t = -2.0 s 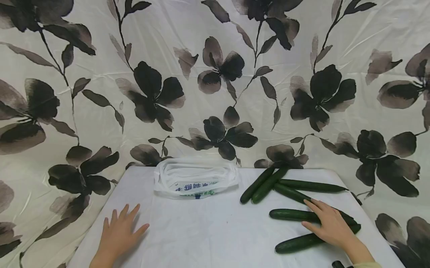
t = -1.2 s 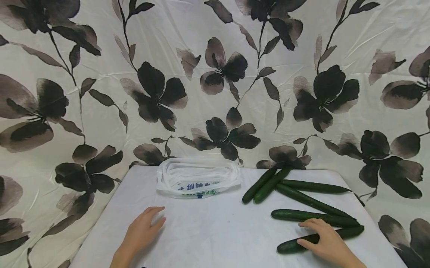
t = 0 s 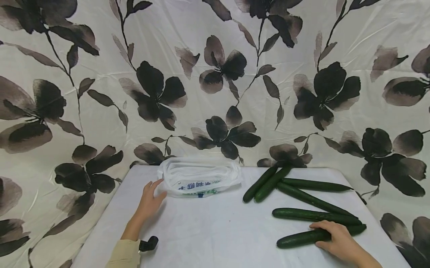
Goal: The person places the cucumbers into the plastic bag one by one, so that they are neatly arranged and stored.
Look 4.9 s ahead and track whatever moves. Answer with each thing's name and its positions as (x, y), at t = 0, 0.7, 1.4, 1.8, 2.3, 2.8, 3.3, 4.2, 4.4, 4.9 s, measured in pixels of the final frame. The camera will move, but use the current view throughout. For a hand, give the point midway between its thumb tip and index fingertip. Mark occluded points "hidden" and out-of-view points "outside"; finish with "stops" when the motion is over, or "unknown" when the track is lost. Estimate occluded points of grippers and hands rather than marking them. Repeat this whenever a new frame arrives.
green cucumber: (321, 235) (319, 234) (311, 232) (309, 232) (304, 234) (291, 228) (267, 214) (227, 186) (219, 180) (202, 167)
left hand: (158, 184) (163, 177) (167, 178) (171, 179) stops
right hand: (302, 234) (302, 231) (293, 227) (290, 229) (284, 230) (272, 223) (249, 212) (214, 186) (207, 181) (192, 169)

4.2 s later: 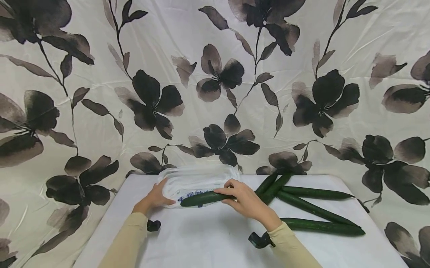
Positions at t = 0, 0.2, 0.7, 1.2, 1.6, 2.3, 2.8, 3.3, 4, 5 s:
green cucumber: (226, 196) (217, 190) (200, 177) (187, 171) (185, 170) (196, 173) (199, 175) (199, 177) (200, 180) (201, 177)
right hand: (212, 196) (205, 191) (190, 178) (176, 172) (174, 171) (185, 174) (188, 176) (188, 177) (193, 179) (213, 173)

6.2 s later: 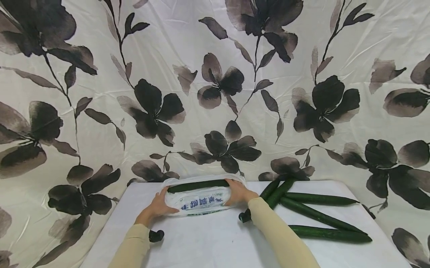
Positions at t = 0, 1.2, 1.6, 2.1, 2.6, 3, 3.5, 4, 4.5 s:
right hand: (218, 190) (221, 182) (219, 187) (218, 187) (227, 187) (245, 193) (271, 207) (293, 215) (307, 225)

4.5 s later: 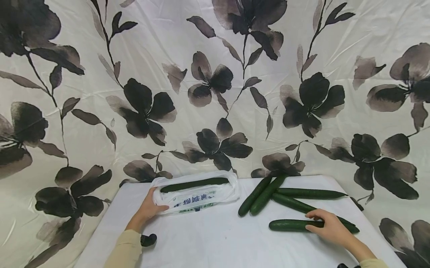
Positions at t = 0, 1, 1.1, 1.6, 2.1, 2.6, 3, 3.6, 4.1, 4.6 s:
green cucumber: (314, 226) (314, 226) (313, 225) (302, 221) (283, 212) (258, 204) (238, 197) (214, 190) (204, 185) (191, 182)
right hand: (297, 219) (302, 223) (302, 223) (292, 219) (274, 211) (251, 203) (232, 196) (211, 189) (201, 185) (189, 181)

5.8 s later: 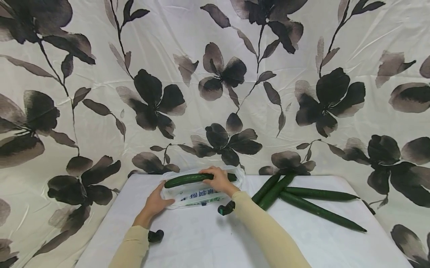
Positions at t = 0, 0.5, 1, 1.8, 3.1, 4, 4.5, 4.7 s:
green cucumber: (200, 177) (203, 179) (203, 181) stops
right hand: (194, 176) (197, 177) (198, 179) (198, 181) (198, 184) (198, 184) (206, 180) (212, 181)

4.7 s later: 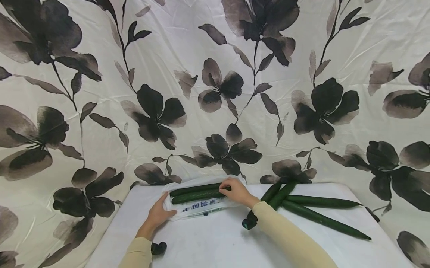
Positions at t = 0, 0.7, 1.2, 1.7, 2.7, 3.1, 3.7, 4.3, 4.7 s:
green cucumber: (325, 220) (325, 220) (325, 220) (324, 219) (324, 219) (324, 220) (317, 219) (271, 206) (245, 197)
right hand: (213, 189) (243, 199) (271, 206) (291, 205) (302, 212) (303, 212) (296, 213) (256, 204) (233, 196)

